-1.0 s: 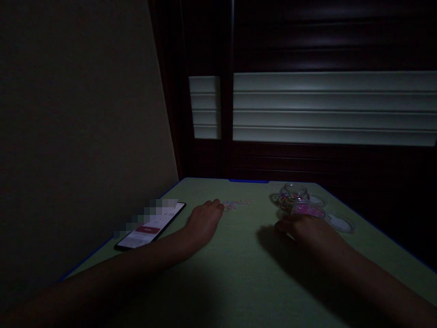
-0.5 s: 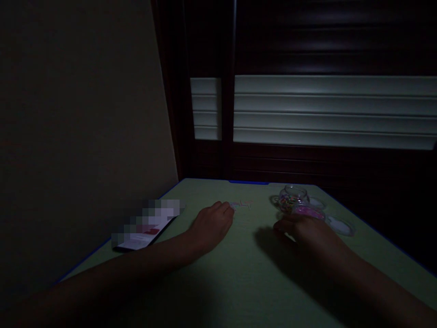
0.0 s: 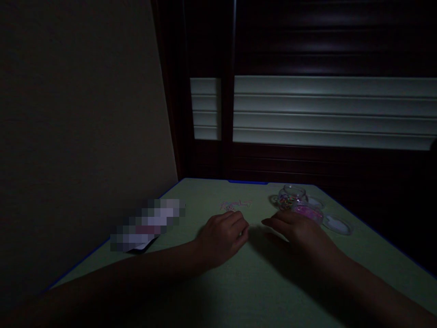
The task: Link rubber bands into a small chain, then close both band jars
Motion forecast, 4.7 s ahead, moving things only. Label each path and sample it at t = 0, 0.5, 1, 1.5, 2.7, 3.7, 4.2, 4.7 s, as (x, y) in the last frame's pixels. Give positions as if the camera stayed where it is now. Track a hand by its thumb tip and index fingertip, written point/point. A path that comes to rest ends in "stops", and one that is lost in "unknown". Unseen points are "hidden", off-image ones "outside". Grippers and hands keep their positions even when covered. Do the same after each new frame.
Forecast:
small pale pink rubber band: hidden (256, 230) (257, 231) (274, 218) (305, 205) hidden hidden hidden
left hand: (246, 229)/(244, 231) (250, 236)/(248, 236) (250, 237)/(248, 237) (248, 237)/(245, 237) (245, 233)/(244, 235) (223, 207)/(225, 210) (222, 204)/(224, 208) unknown
right hand: (270, 233)/(266, 233) (267, 235)/(263, 238) (272, 236)/(266, 240) (288, 220)/(283, 223) (320, 213)/(314, 216) (284, 230)/(284, 239) stops

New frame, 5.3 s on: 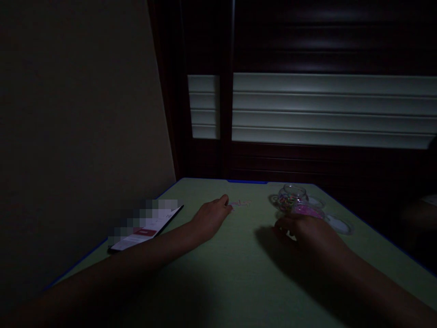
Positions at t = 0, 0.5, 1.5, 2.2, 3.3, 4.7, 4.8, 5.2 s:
small pale pink rubber band: hidden hidden (250, 230) (251, 230) (301, 205) hidden hidden hidden
left hand: (228, 212)/(229, 213) (225, 210)/(230, 210) (252, 221)/(250, 229) (250, 223)/(248, 229) (246, 220)/(245, 226) (217, 209)/(215, 214) stops
right hand: (282, 231)/(280, 239) (282, 233)/(282, 241) (257, 246)/(256, 245) (263, 242)/(258, 238) (314, 207)/(311, 213) (278, 229)/(278, 236) (280, 227)/(279, 235) (280, 226)/(278, 234)

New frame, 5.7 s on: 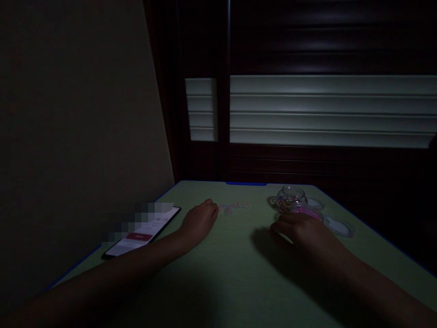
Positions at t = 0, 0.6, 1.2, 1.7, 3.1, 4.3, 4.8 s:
small pale pink rubber band: hidden hidden (236, 227) (246, 232) (309, 206) hidden hidden
left hand: (217, 210)/(217, 215) (215, 208)/(216, 211) (231, 222)/(237, 220) (238, 232)/(242, 229) (236, 233)/(241, 231) (229, 219)/(231, 219) (212, 207)/(211, 212)
right hand: (278, 233)/(276, 240) (277, 233)/(275, 239) (268, 237)/(257, 230) (266, 238)/(256, 232) (319, 203)/(318, 211) (289, 216)/(285, 220) (282, 233)/(276, 242)

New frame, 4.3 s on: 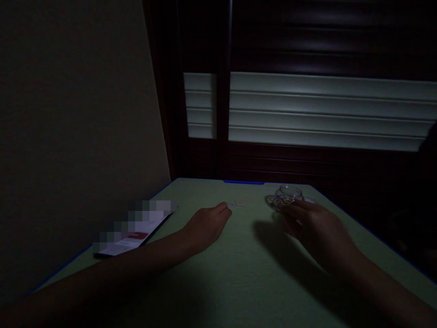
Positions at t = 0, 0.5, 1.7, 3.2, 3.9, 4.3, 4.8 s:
left hand: (227, 217)/(229, 217) (210, 205)/(208, 210) (213, 207)/(212, 213) (222, 208)/(224, 211) (240, 232)/(245, 231) (245, 241)/(251, 240) (246, 242)/(251, 241)
right hand: (288, 215)/(284, 219) (280, 231)/(274, 240) (281, 228)/(274, 234) (280, 228)/(276, 237) (271, 238)/(266, 241) (270, 238)/(267, 239) (271, 241)/(267, 244)

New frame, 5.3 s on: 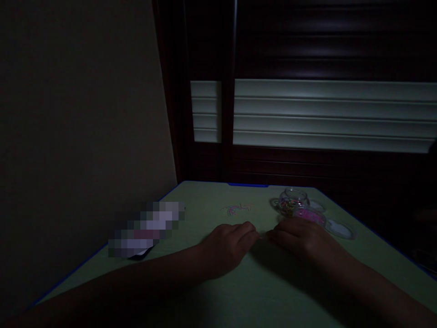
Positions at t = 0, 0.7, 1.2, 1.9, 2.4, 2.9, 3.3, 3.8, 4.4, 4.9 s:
small pale pink rubber band: (263, 234) (269, 228) (282, 215) (313, 205) (313, 208) hidden hidden hidden hidden hidden
left hand: (250, 241)/(254, 242) (250, 242)/(254, 242) (249, 241)/(254, 241) (247, 240)/(253, 240) (247, 240)/(253, 240) (248, 240)/(252, 239) (235, 217)/(238, 221) (228, 213)/(229, 216) (229, 214)/(225, 219) (225, 212)/(224, 219)
right hand: (279, 241)/(271, 244) (282, 233)/(277, 236) (299, 220)/(291, 216) (330, 210)/(324, 214) (330, 212)/(322, 216) (289, 226)/(289, 233) (285, 233)/(284, 241) (284, 237)/(282, 244) stops

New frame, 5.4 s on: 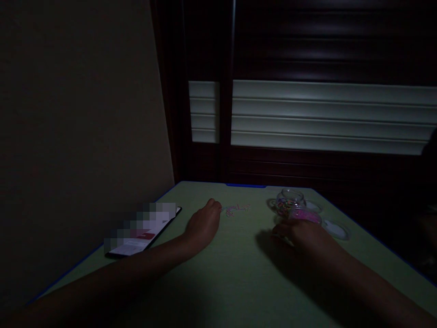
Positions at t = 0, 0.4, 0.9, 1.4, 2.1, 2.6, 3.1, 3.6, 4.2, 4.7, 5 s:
small pale pink rubber band: hidden hidden hidden (258, 238) (259, 238) (285, 214) (308, 209) (307, 212) hidden hidden hidden
left hand: (220, 210)/(221, 212) (227, 217)/(233, 214) (238, 241)/(247, 235) (244, 255)/(250, 247) (244, 252)/(249, 244) (242, 248)/(247, 242) (241, 247)/(246, 241) (240, 245)/(245, 239) (236, 228)/(240, 227) (224, 212)/(225, 215) (226, 214)/(225, 217)
right hand: (278, 238)/(278, 245) (277, 236)/(276, 242) (274, 234)/(272, 239) (267, 246)/(267, 249) (270, 243)/(269, 249) (302, 220)/(292, 216) (325, 216)/(318, 219) (326, 218)/(318, 222) (314, 216)/(306, 215) (285, 233)/(283, 241) (284, 235)/(280, 242)

